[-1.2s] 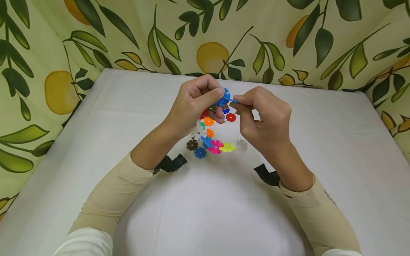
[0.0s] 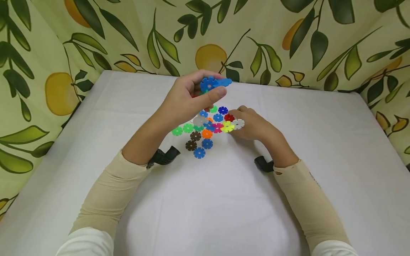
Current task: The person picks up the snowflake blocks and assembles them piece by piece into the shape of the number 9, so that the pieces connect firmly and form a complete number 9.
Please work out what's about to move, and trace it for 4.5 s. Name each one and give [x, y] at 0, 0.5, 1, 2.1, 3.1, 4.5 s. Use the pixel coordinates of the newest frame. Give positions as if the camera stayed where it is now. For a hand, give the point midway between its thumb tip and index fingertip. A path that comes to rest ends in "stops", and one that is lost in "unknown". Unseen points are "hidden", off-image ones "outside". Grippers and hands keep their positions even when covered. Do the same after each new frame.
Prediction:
multicolored chain of snowflake blocks: [201, 121] [212, 114] [209, 107] [213, 130] [199, 108] [192, 114]
blue snowflake block: [222, 82] [227, 92] [228, 99] [225, 107] [184, 68] [178, 72]
red snowflake block: [229, 118] [232, 121] [244, 122] [244, 106] [201, 53] [186, 56]
left hand: [225, 85] [232, 95] [234, 104] [237, 114] [199, 61] [183, 57]
right hand: [232, 122] [232, 126] [241, 123] [242, 112] [244, 80] [199, 156]

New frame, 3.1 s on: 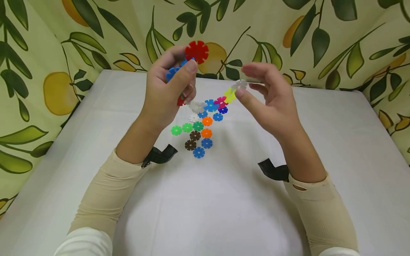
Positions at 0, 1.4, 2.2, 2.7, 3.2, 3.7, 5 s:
multicolored chain of snowflake blocks: [197, 107] [190, 114] [196, 126] [204, 137] [207, 139] [213, 115] [188, 108]
blue snowflake block: [181, 68] [175, 71] [181, 86] [192, 98] [195, 103] [191, 76] [170, 81]
red snowflake block: [197, 52] [184, 55] [210, 79] [223, 92] [222, 94] [195, 60] [178, 69]
blue snowflake block: [199, 152] [197, 152] [239, 96] [235, 96] [229, 99] [207, 56] [195, 65]
left hand: [196, 59] [180, 56] [207, 75] [220, 89] [222, 91] [193, 56] [197, 58]
right hand: [243, 79] [199, 156] [238, 100] [238, 94] [235, 97] [249, 81] [214, 127]

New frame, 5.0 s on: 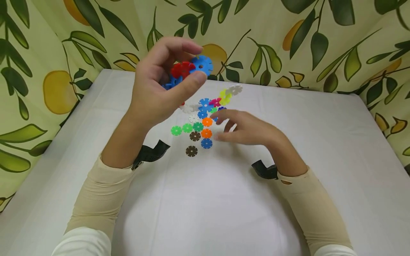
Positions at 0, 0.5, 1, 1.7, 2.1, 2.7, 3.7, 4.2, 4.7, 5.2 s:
multicolored chain of snowflake blocks: [191, 109] [200, 114] [194, 119] [198, 124] [197, 122] [202, 126] [211, 133] [207, 134] [200, 136] [187, 124]
blue snowflake block: [174, 81] [184, 92] [186, 93] [194, 96] [194, 96] [197, 100] [203, 106] [204, 105] hidden hidden
red snowflake block: [183, 70] [197, 82] [199, 85] [207, 91] [209, 88] [211, 95] [218, 100] [216, 98] [201, 105] [195, 100]
blue snowflake block: [201, 66] [215, 83] [217, 89] [223, 96] [224, 94] [226, 103] [232, 108] [232, 106] [217, 105] [199, 89]
blue snowflake block: [206, 143] [216, 143] [224, 143] [246, 101] [245, 100] [250, 105] [257, 111] [260, 107] [236, 104] [216, 88]
dark blue snowflake block: [222, 110] [222, 110] [222, 110] [222, 110] [222, 110] [222, 110] [222, 110] [222, 110] [222, 110] [217, 117]
left hand: [200, 60] [217, 81] [218, 89] [223, 98] [222, 98] [226, 105] [232, 110] [234, 104] [224, 108] [207, 94]
right hand: [215, 128] [214, 151] [224, 145] [245, 100] [245, 99] [247, 106] [249, 111] [247, 106] [241, 89] [218, 119]

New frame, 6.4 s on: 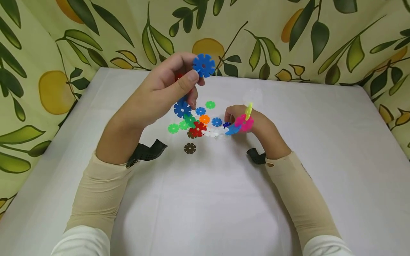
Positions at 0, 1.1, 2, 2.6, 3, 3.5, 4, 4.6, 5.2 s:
multicolored chain of snowflake blocks: [199, 129] [203, 136] [206, 152] [198, 146] [190, 134] [181, 134] [192, 143] [200, 142] [193, 132]
red snowflake block: [181, 76] [191, 93] hidden hidden hidden hidden hidden hidden hidden
blue snowflake block: hidden hidden hidden hidden [184, 92] [185, 104] [189, 110] hidden hidden
blue snowflake block: [204, 65] [218, 77] [207, 97] [196, 89] [190, 85] [194, 101] [196, 106] [191, 109] [187, 107]
dark blue snowflake block: [227, 124] [238, 81] [217, 95] [219, 93] [206, 86] [206, 103] [210, 107] [206, 108] [203, 105]
blue snowflake block: [217, 122] [217, 122] [217, 122] [217, 122] hidden hidden hidden [215, 130] [221, 134]
left hand: [201, 74] [221, 79] [217, 73] [216, 78] [214, 85] [214, 110] [218, 115] [214, 114] [210, 111]
right hand: [228, 127] [241, 81] [220, 95] [218, 96] [231, 85] [219, 125] [215, 124] [214, 128] [225, 135]

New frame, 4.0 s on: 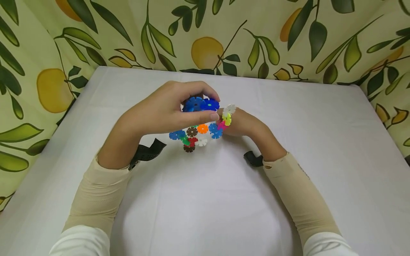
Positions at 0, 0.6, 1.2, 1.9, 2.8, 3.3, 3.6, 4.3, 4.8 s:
multicolored chain of snowflake blocks: [192, 142] [200, 140] [193, 130] [190, 130] [187, 134] [184, 136] [189, 140] [180, 115] [184, 132]
blue snowflake block: [195, 105] [191, 107] [187, 105] [186, 102] [194, 100] [193, 102] [193, 101] [168, 89] [175, 92]
dark blue snowflake block: [209, 105] [206, 106] [203, 103] [202, 99] [206, 99] [204, 102] [205, 101] [185, 84] [190, 89]
blue snowflake block: hidden [214, 128] [221, 132] [239, 89] [220, 102] [218, 102] [219, 101] [200, 81] [204, 86]
left hand: [218, 113] [214, 112] [210, 109] [209, 105] [218, 98] [215, 100] [216, 99] [198, 90] [200, 91]
right hand: [214, 123] [214, 127] [224, 133] [241, 91] [226, 101] [223, 101] [224, 96] [228, 95] [203, 129]

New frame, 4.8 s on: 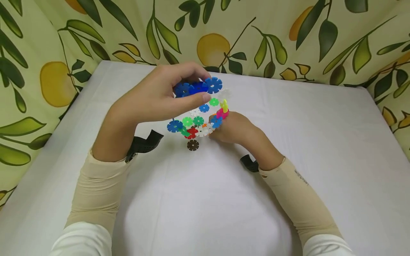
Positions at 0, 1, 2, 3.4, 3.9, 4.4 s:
multicolored chain of snowflake blocks: [192, 132] [192, 135] [200, 135] [210, 153] [211, 145] [211, 137]
blue snowflake block: hidden [171, 118] [175, 119] [186, 142] [185, 134] [183, 126]
red snowflake block: hidden [171, 110] [174, 110] [182, 135] [180, 126] [178, 117]
blue snowflake block: [183, 90] [178, 78] [181, 79] hidden hidden hidden
dark blue snowflake block: [199, 88] hidden [198, 74] hidden hidden hidden
blue snowflake block: [213, 85] [207, 72] [215, 70] [214, 96] [210, 87] [204, 77]
orange snowflake block: [205, 127] hidden [245, 76] [222, 95] [223, 87] [217, 76]
left hand: [210, 91] [202, 79] [211, 76] [217, 86] unknown
right hand: [208, 127] [202, 137] [245, 74] [231, 92] [228, 84] [237, 78]

